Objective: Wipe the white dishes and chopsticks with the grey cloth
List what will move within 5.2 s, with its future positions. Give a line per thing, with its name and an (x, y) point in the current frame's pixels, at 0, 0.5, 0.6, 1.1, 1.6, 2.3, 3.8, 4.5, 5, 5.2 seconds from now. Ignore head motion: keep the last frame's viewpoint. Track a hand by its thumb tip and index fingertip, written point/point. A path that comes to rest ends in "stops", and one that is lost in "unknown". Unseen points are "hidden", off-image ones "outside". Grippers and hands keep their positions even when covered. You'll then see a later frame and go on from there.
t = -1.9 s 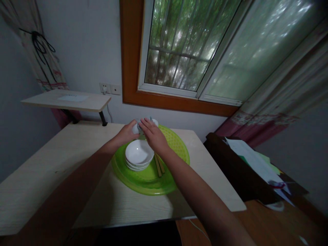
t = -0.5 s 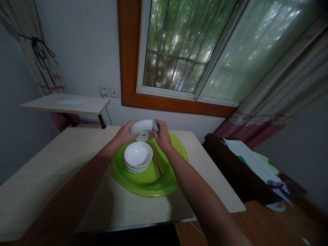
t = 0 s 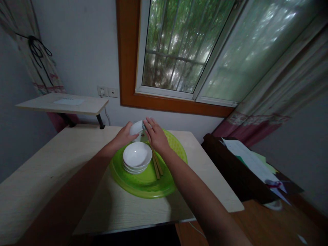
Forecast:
grey cloth: (145, 125) (152, 126) (155, 129) (157, 128) (153, 127) (141, 128) (151, 130) stops
right hand: (147, 132)/(144, 121) (153, 129)/(151, 119) (155, 128)/(155, 120) (153, 131)/(158, 120) (154, 133)/(151, 121) (142, 137)/(139, 125) (153, 130)/(153, 124) (152, 131)/(158, 121) (151, 133)/(154, 121) (150, 132)/(157, 121)

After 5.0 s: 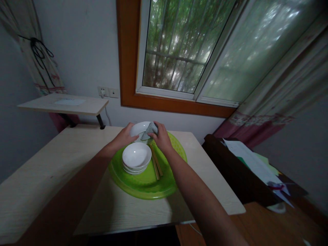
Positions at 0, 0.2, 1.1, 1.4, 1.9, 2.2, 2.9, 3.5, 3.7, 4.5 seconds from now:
grey cloth: (151, 130) (151, 130) (141, 124) (148, 124) (144, 123) (145, 124) (155, 130) (160, 128) (160, 126) (154, 125)
left hand: (138, 136)/(136, 129) (138, 137)/(136, 131) (137, 135)/(134, 129) (136, 133)/(133, 128) (137, 135)/(133, 130) (136, 135)/(133, 129) (135, 131)/(130, 125) (136, 131)/(131, 124) (137, 134)/(133, 125) (139, 135)/(134, 130)
right hand: (150, 133)/(154, 122) (150, 133)/(157, 121) (144, 136)/(140, 124) (150, 130)/(148, 120) (149, 134)/(141, 125) (149, 132)/(143, 123) (151, 132)/(152, 126) (153, 131)/(158, 123) (155, 131)/(159, 121) (153, 131)/(153, 120)

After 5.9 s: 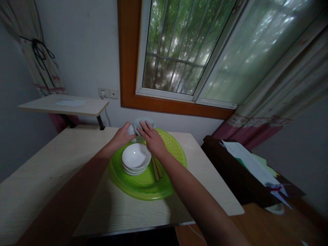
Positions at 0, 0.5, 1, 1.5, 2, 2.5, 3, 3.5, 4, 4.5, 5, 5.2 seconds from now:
white dish with flower print: (138, 132) (139, 126) (138, 124) (140, 132) (139, 132) (139, 127) (141, 133) (140, 128) (142, 126) (141, 131) stops
grey cloth: (142, 124) (153, 126) (155, 125) (157, 125) (156, 125) (157, 126) (159, 125) (158, 124) (158, 124) (154, 125) (147, 124) (139, 124)
left hand: (137, 135)/(133, 130) (134, 130)/(128, 125) (132, 128)/(126, 122) (134, 132)/(131, 125) (133, 130)/(130, 125) (131, 127)/(127, 123) (134, 130)/(132, 125) (133, 129)/(128, 123) (137, 132)/(130, 125) (137, 135)/(133, 129) stops
right hand: (147, 137)/(138, 127) (150, 133)/(154, 120) (151, 131)/(156, 119) (155, 129)/(156, 119) (154, 129)/(154, 121) (150, 131)/(155, 120) (154, 128)/(155, 123) (153, 129)/(156, 121) (154, 131)/(158, 119) (154, 133)/(154, 120) (148, 134)/(144, 123) (144, 136)/(138, 126)

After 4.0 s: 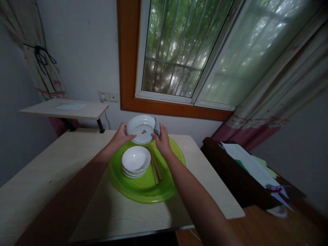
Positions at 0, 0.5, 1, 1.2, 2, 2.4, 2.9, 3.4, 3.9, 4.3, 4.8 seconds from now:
white dish with flower print: (141, 129) (141, 134) stops
grey cloth: (157, 126) (154, 128) (146, 127) (139, 127) (138, 128) (145, 129) (142, 129) (137, 130) (148, 131) (144, 132) (144, 133)
left hand: (137, 135)/(130, 128) (137, 138)/(132, 132) (137, 139)/(133, 133) (137, 139)/(133, 132) (138, 140)/(134, 133) (138, 141)/(134, 135) (138, 141)/(136, 134) (137, 141)/(136, 134) (137, 141)/(135, 135) (136, 137)/(132, 132) (136, 138)/(132, 132)
right hand: (153, 133)/(157, 122) (154, 135)/(153, 123) (147, 136)/(143, 126) (144, 139)/(137, 129) (140, 142)/(135, 131) (146, 138)/(142, 127) (144, 139)/(139, 128) (141, 141)/(135, 131) (149, 138)/(146, 127) (147, 138)/(140, 129) (148, 138)/(143, 127)

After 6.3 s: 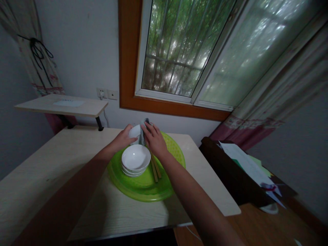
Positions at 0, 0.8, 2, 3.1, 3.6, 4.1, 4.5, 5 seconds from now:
grey cloth: (143, 131) (149, 137) (150, 133) (147, 132) (146, 131) (143, 130) (140, 131) (152, 132)
right hand: (146, 136)/(142, 126) (150, 136)/(154, 127) (152, 136)/(154, 125) (153, 134)/(147, 126) (151, 136)/(144, 128) (149, 137)/(142, 128) (146, 138)/(139, 130) (156, 133)/(153, 125)

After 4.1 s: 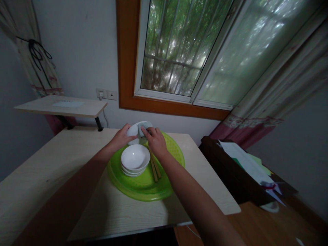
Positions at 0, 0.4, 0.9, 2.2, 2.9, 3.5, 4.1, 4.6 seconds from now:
grey cloth: (142, 130) (139, 131) (151, 132) (152, 129) (149, 129) (137, 133) (150, 136) (151, 134)
right hand: (148, 137)/(141, 128) (145, 138)/(138, 130) (156, 132)/(152, 124) (151, 135)/(152, 122) (152, 135)/(149, 123) (143, 140)/(138, 126) (149, 137)/(152, 126) (153, 137)/(155, 125)

